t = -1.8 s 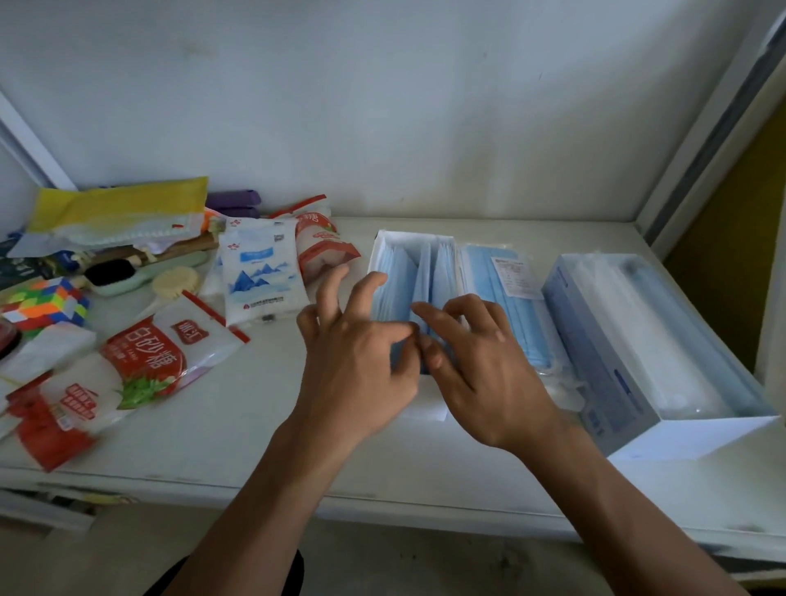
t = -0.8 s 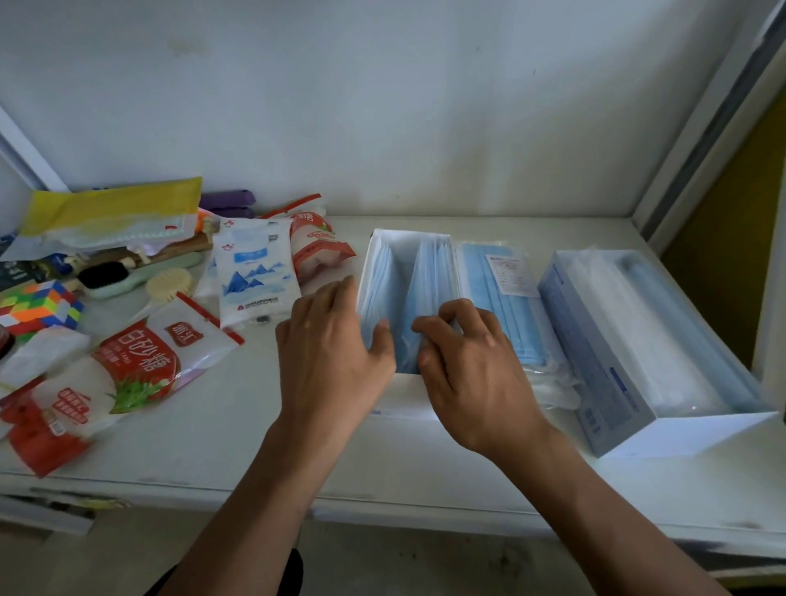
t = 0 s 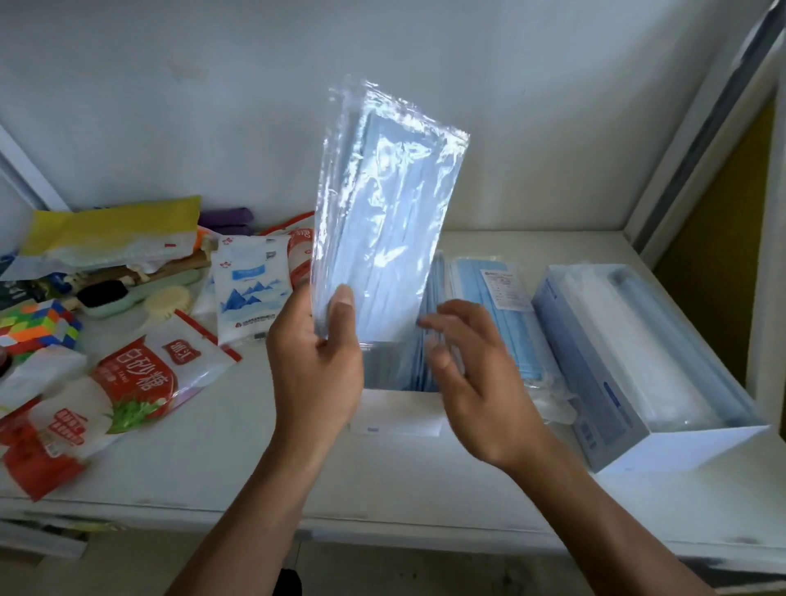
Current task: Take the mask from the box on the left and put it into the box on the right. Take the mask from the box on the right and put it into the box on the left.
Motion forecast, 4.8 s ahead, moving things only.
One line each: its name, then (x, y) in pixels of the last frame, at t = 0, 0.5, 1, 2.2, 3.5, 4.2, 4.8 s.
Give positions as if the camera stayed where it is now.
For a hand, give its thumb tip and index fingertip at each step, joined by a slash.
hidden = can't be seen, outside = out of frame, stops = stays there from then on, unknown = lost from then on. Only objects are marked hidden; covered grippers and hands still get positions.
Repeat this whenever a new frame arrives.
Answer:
bunch of wrapped white masks: (368, 215) (408, 254) (363, 257) (400, 254) (427, 279) (542, 303) (530, 316)
bunch of wrapped blue masks: (391, 221) (539, 276) (542, 274) (563, 276) (531, 300) (337, 248) (397, 294)
left hand: (346, 286)/(348, 287) (483, 348)/(501, 323) (471, 343)/(467, 330) (455, 337)/(467, 318) (459, 337)/(456, 302) (312, 267)/(296, 258) (389, 318)/(379, 332)
right hand: (433, 338)/(414, 324) (511, 320)/(515, 296) (533, 314)/(540, 308) (531, 331)/(527, 302) (501, 351)/(490, 317) (534, 308)/(542, 296) (527, 320)/(533, 310)

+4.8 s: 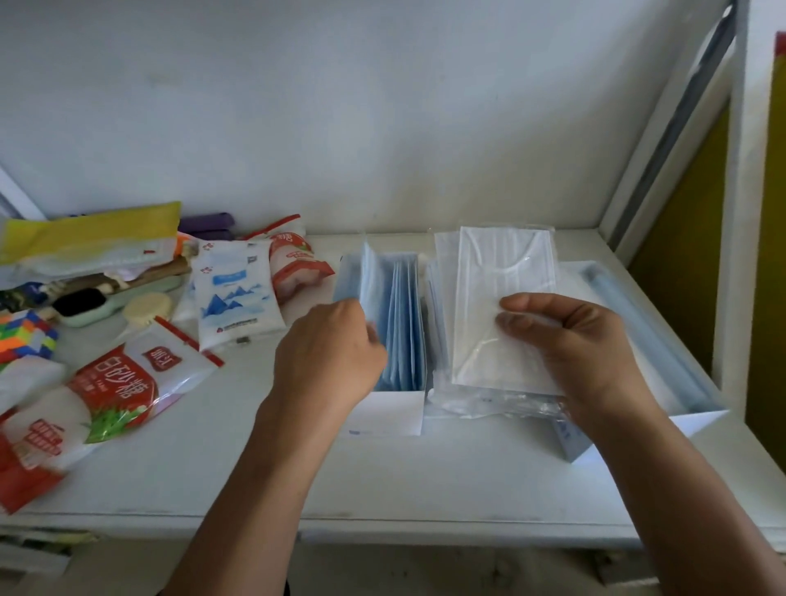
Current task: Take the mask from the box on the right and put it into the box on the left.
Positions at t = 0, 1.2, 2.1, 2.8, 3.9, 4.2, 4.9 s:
bunch of wrapped white masks: (501, 313) (495, 323) (543, 301) (677, 240) (608, 315) (613, 317) (609, 327)
bunch of wrapped blue masks: (372, 295) (366, 299) (361, 327) (361, 327) hidden hidden hidden
left hand: (366, 319)/(356, 333) (338, 294)/(345, 312) (513, 301)/(488, 359) (639, 411)/(613, 351) (614, 424)/(585, 390) (621, 428)/(586, 385) (617, 430)/(597, 376)
right hand: (499, 318)/(504, 307) (495, 329)/(498, 315) (526, 313)/(527, 292) (680, 294)/(692, 300) (600, 352)/(606, 366) (588, 355)/(585, 371) (638, 350)/(654, 335)

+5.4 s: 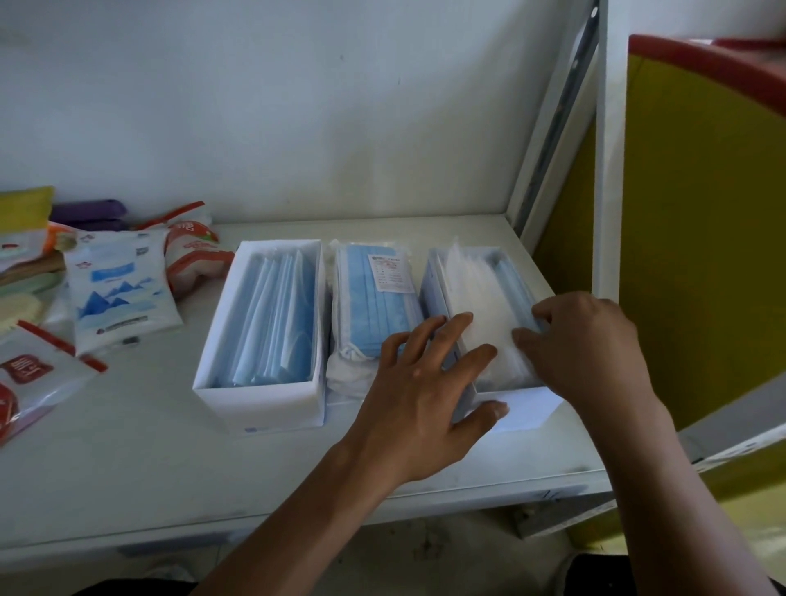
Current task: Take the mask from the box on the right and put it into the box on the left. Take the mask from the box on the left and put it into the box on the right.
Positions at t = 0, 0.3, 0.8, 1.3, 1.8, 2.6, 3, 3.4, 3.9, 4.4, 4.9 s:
bunch of wrapped blue masks: (516, 292) (516, 292) (515, 296) (516, 286) (531, 291) (429, 246) (386, 240) (389, 244) (406, 279) (400, 256) (291, 269)
left hand: (499, 398)/(485, 351) (500, 399)/(485, 351) (502, 407)/(495, 346) (502, 399)/(494, 349) (512, 412)/(511, 353) (419, 308)/(415, 294) (382, 312)/(373, 285) (360, 281)/(374, 302) (417, 359)/(438, 335) (310, 281)/(292, 288) (261, 330)/(243, 346)
right hand: (511, 327)/(528, 328) (502, 333)/(529, 344) (506, 331)/(519, 355) (514, 298)/(519, 335) (542, 277)/(533, 312) (439, 293)/(451, 285) (445, 293)/(439, 285) (425, 302)/(433, 290) (414, 298)/(412, 268) (406, 295)/(414, 295) (326, 305)/(334, 307)

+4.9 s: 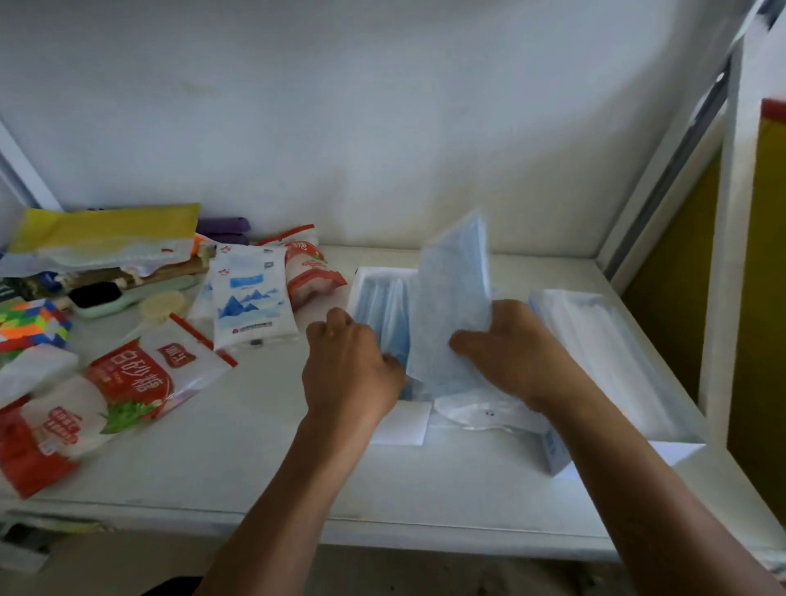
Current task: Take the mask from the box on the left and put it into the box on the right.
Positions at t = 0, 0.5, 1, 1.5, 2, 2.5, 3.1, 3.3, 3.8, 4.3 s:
bunch of wrapped blue masks: (451, 301) (408, 305) (404, 308) (420, 322) (421, 328) (426, 333) stops
left hand: (386, 349)/(369, 361) (405, 341)/(376, 349) (404, 351)/(379, 343) (399, 344)/(377, 354) (404, 340)/(385, 322) (425, 345)/(413, 345) (605, 425)/(591, 378) (659, 480)/(644, 420) (645, 472)/(626, 411) (648, 474)/(626, 410)
right hand: (455, 334)/(461, 336) (407, 348)/(427, 343) (418, 340)/(423, 333) (434, 309)/(432, 305) (397, 302)/(423, 326) (632, 341)/(627, 348) (638, 377)/(647, 351) (632, 374)/(646, 354) (646, 370)/(648, 369) (620, 373)/(623, 390)

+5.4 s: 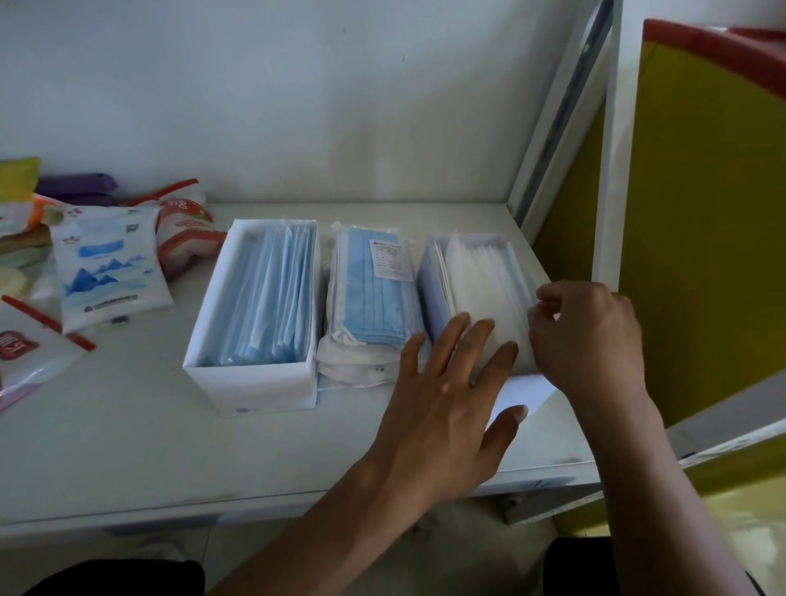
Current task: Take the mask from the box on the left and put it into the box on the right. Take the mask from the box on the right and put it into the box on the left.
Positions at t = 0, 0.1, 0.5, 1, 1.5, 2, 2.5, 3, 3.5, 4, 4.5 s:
bunch of wrapped white masks: (516, 289) (516, 289) (507, 292) (507, 295) (521, 278) (416, 226) (407, 248) (438, 235) (466, 230) (391, 259) (351, 251)
single wrapped blue mask: hidden hidden hidden (520, 275) (545, 251) (476, 237) (394, 222) (294, 202) (313, 209) (375, 215) (441, 221)
left hand: (516, 406)/(504, 348) (518, 406)/(504, 347) (520, 406)/(516, 341) (509, 390)/(482, 358) (513, 393)/(490, 362) (416, 300)/(422, 276) (372, 305)/(384, 281) (350, 278)/(365, 288) (334, 277)/(360, 259) (404, 318)/(378, 276) (367, 298)/(354, 273)
right hand: (547, 307)/(541, 313) (525, 315)/(529, 328) (503, 301)/(494, 326) (525, 294)/(521, 322) (530, 285)/(525, 303) (446, 277)/(444, 263) (410, 286)/(422, 271) (431, 287)/(445, 262) (461, 290)/(445, 261) (406, 295)/(416, 308) (435, 268)/(425, 299)

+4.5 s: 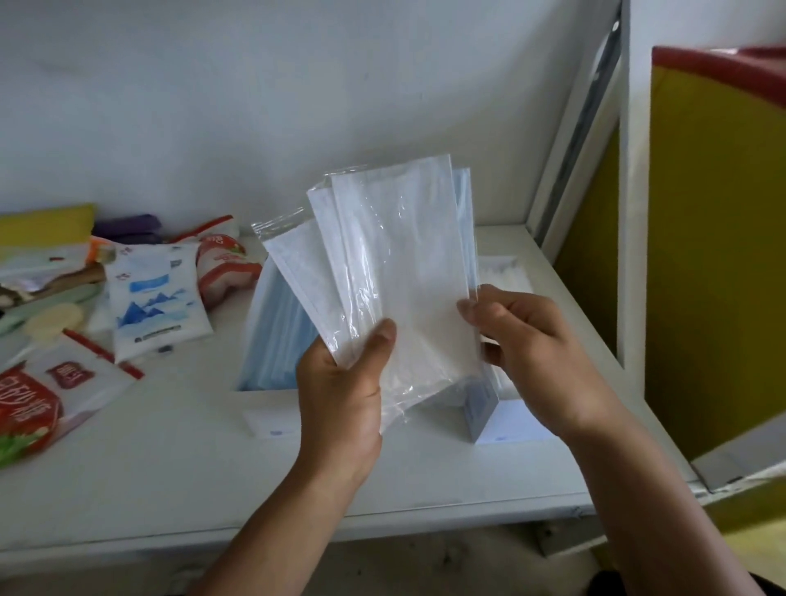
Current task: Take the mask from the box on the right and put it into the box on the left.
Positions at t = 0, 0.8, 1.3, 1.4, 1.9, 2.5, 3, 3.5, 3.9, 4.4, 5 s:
bunch of wrapped white masks: (381, 283) (637, 221) (520, 303) (514, 303) (504, 313) (505, 325) stops
single wrapped blue mask: (464, 252) (351, 272) (366, 278) (370, 282) (374, 285) (379, 290) (402, 302) (348, 260) (264, 292) (292, 285) (304, 276)
left hand: (396, 326)/(383, 302) (374, 307)/(373, 277) (382, 312)/(386, 282) (385, 313)/(388, 283) (385, 314)/(393, 286) (389, 317)/(397, 289) (417, 330)/(413, 304) (319, 296)/(317, 260) (252, 318)/(259, 271) (271, 313)/(279, 274) (313, 334)/(300, 246)
right hand: (461, 298)/(451, 325) (586, 264)/(612, 263) (527, 347)/(542, 341) (502, 322)/(528, 327) (521, 309)/(515, 316) (517, 306)/(517, 324) (505, 296)/(511, 317) (452, 295)/(442, 297) (438, 315)/(427, 320) (419, 327)/(412, 332) (354, 303)/(353, 324)

